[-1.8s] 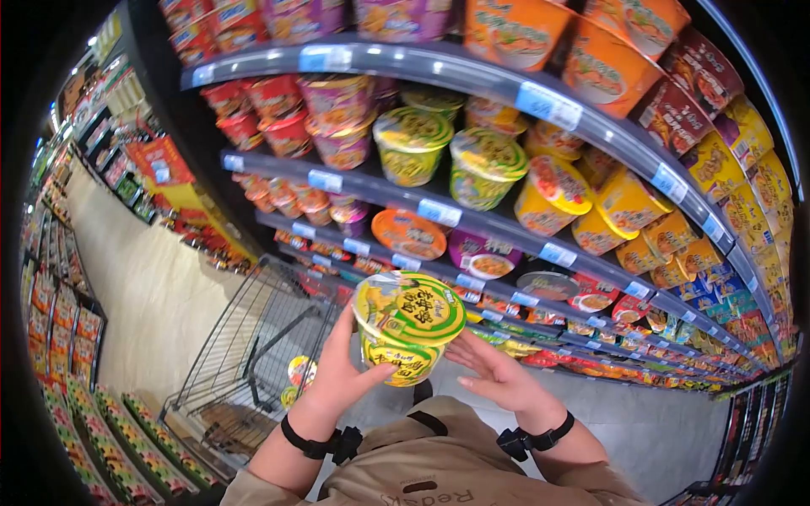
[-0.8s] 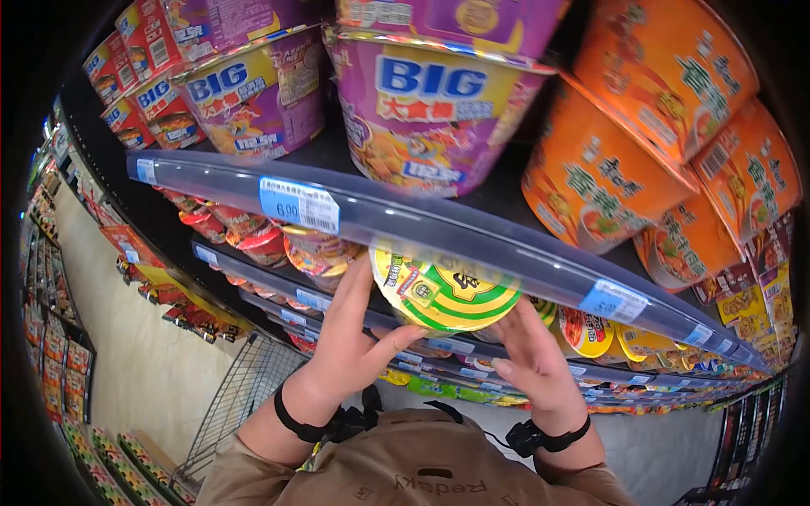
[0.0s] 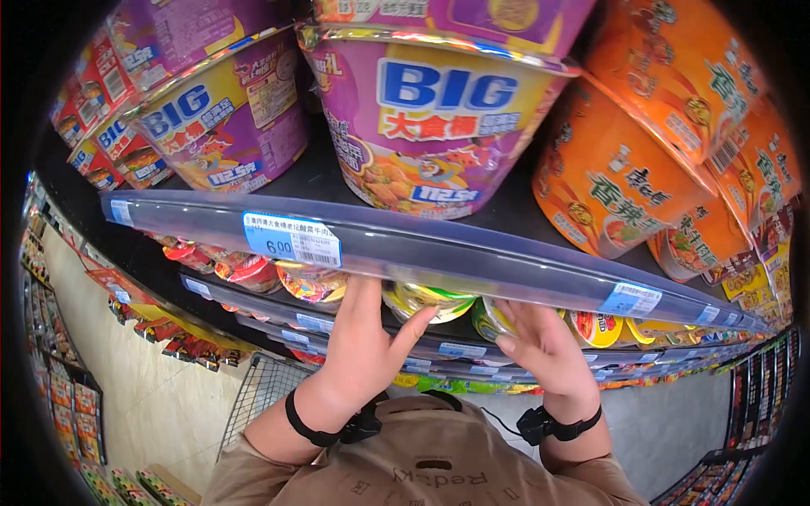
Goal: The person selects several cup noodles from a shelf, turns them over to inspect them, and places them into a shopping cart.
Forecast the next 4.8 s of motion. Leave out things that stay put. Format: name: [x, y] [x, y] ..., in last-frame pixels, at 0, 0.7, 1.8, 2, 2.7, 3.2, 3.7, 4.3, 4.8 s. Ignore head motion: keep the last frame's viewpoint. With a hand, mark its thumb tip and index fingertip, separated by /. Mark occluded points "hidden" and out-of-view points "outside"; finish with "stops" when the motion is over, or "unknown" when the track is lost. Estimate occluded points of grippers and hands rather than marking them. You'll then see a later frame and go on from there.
green and yellow striped noodle cup: [430, 300] [435, 278] stops
yellow noodle cup: [321, 456] [321, 456] [321, 456] [321, 456] [321, 456] [321, 456] [318, 456] [287, 483] outside
left hand: [430, 317]/[394, 254] [365, 461]/[355, 444] outside outside outside [299, 483]/[298, 479] [309, 463]/[308, 461] [278, 505]/[270, 489] outside
right hand: [498, 348]/[499, 273] [567, 464]/[542, 452] outside outside outside [309, 450]/[315, 446] [313, 450]/[329, 443] [283, 471]/[288, 465] outside

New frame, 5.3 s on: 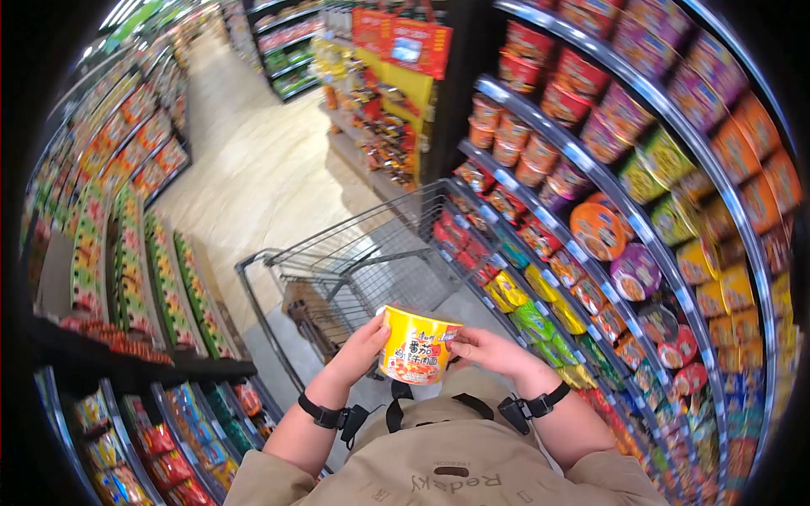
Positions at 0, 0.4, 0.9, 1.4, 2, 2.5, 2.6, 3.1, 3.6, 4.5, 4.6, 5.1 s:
yellow noodle cup: [416, 345] [562, 341] [690, 332] [725, 274] [722, 256] [717, 256] [721, 257] [723, 247] stops
left hand: [388, 324]/[403, 311] [550, 323]/[546, 307] [678, 351]/[673, 307] [721, 303]/[704, 245] [714, 266]/[712, 227] [712, 265]/[714, 229] [712, 267]/[719, 227] [673, 303]/[690, 265] [644, 318]/[663, 277] [312, 398]/[277, 364] [291, 401]/[256, 369] [299, 363]/[280, 333]
right hand: [448, 344]/[438, 337] [575, 359]/[563, 347] [697, 372]/[699, 348] [719, 337]/[730, 301] [725, 299]/[733, 274] [720, 352]/[727, 324] [719, 367]/[727, 339] [689, 391]/[694, 369] [675, 384]/[676, 366] [496, 343]/[477, 325] [454, 348]/[435, 328] [400, 320]/[387, 309]

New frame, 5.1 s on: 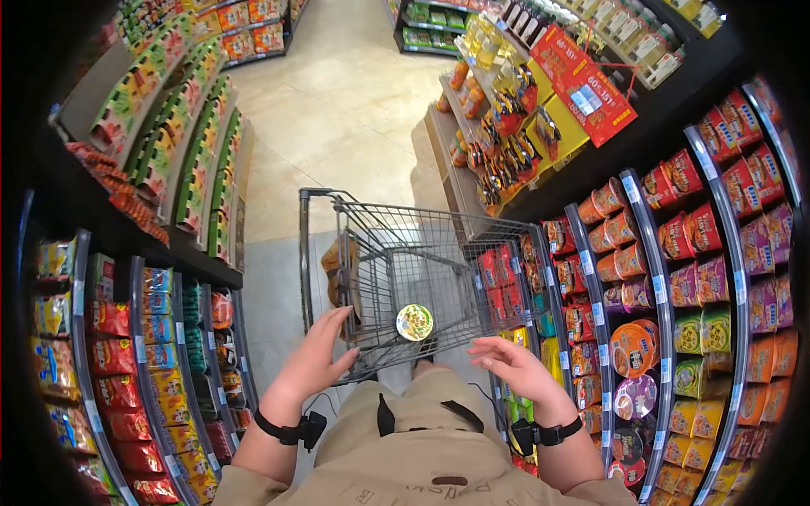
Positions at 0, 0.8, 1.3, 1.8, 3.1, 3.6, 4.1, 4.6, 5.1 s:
green and yellow striped noodle cup: [414, 323] [416, 318] [424, 320] [437, 291] [535, 407] [596, 461] [628, 486] [656, 479] [696, 436]
left hand: [353, 353]/[348, 311] [407, 318]/[394, 317] [409, 314]/[397, 314] [421, 291]/[416, 274] [521, 423]/[533, 337] [591, 472]/[613, 407] [624, 491]/[637, 455] [634, 502]/[666, 461] [666, 457]/[697, 413]
right hand: [485, 363]/[474, 343] [433, 316]/[434, 317] [433, 322]/[436, 327] [452, 300]/[446, 302] [558, 432]/[537, 425] [588, 484]/[584, 459] [617, 501]/[624, 482] [645, 497]/[652, 479] [670, 477]/[690, 454]

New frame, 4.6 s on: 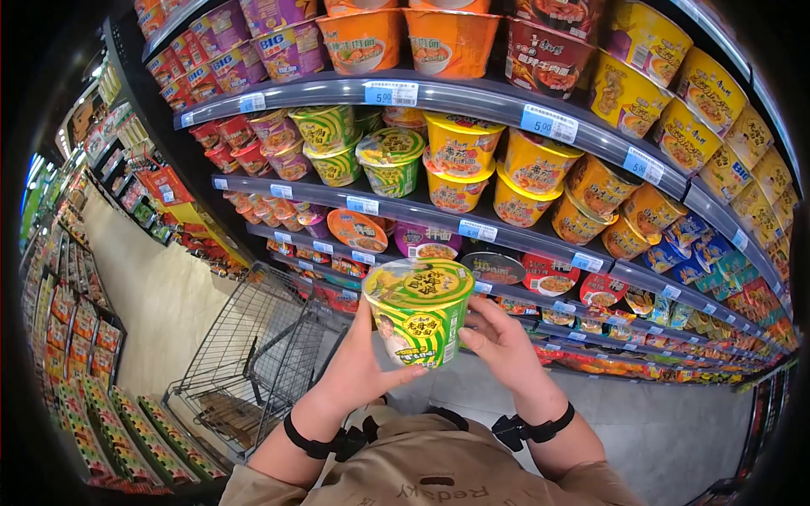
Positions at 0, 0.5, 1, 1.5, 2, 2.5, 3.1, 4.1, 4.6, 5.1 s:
green and yellow striped noodle cup: [418, 310] [389, 206] [379, 142] [379, 144] [380, 142] [380, 134] stops
left hand: [424, 371]/[383, 285] [389, 277]/[346, 202] [376, 190]/[347, 133] [388, 171]/[363, 124] [381, 172]/[354, 124] [319, 203]/[307, 165] [272, 326]/[261, 292] [244, 246]/[234, 215] [282, 162]/[283, 132] [288, 167]/[298, 128]
right hand: [462, 335]/[459, 297] [437, 280]/[439, 214] [393, 194]/[415, 143] [393, 183]/[415, 135] [394, 179]/[417, 135] [506, 269]/[499, 245] [538, 342]/[528, 326] [443, 270]/[430, 250] [326, 190]/[319, 160] [318, 171]/[318, 142]

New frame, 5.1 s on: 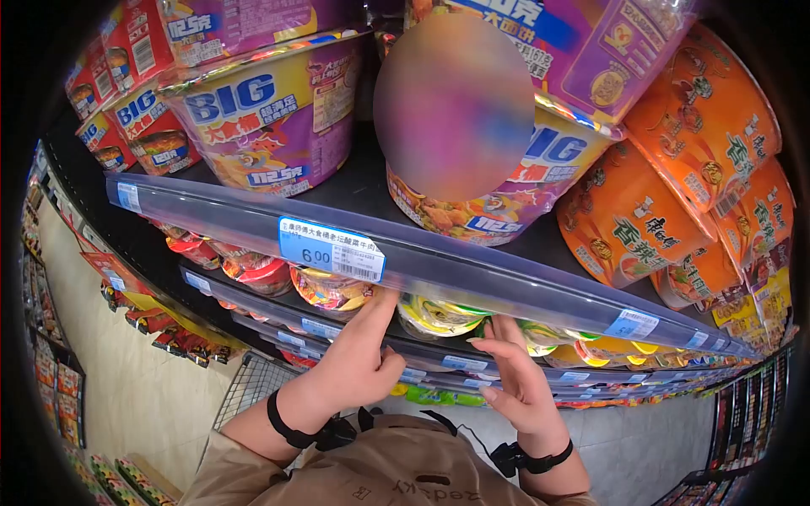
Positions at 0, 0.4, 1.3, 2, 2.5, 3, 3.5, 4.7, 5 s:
green and yellow striped noodle cup: [443, 310] [453, 329] [466, 490] outside outside outside outside [308, 483] [305, 481]
left hand: [388, 354]/[398, 276] [375, 387]/[377, 307] outside outside outside outside outside [291, 495]/[300, 493] outside/[252, 505]
right hand: [480, 394]/[474, 343] [488, 430]/[479, 413] [524, 495]/[512, 483] outside outside outside outside [298, 469]/[301, 464] [285, 452]/[286, 450]

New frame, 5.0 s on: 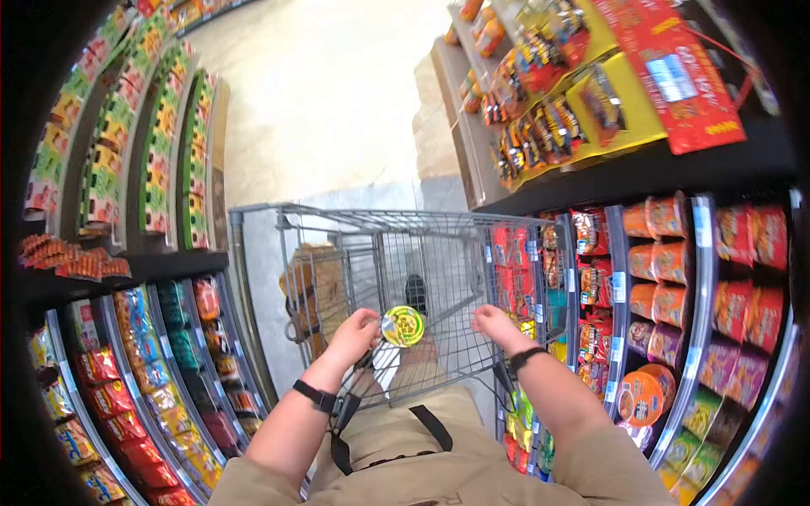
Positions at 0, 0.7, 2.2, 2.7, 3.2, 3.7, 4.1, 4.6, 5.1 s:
green and yellow striped noodle cup: [706, 455] [706, 455] [706, 455] [706, 455] [700, 459] [700, 464] [692, 478] outside outside
left hand: [374, 327]/[378, 318] [351, 374]/[356, 367] [620, 479]/[625, 472] [678, 470]/[686, 462] [706, 450]/[716, 437] [703, 456]/[720, 440] [675, 490]/[701, 469] outside outside
right hand: [476, 316]/[472, 313] [517, 466]/[513, 460] outside outside [673, 498]/[695, 482] [671, 498]/[692, 482] outside outside outside

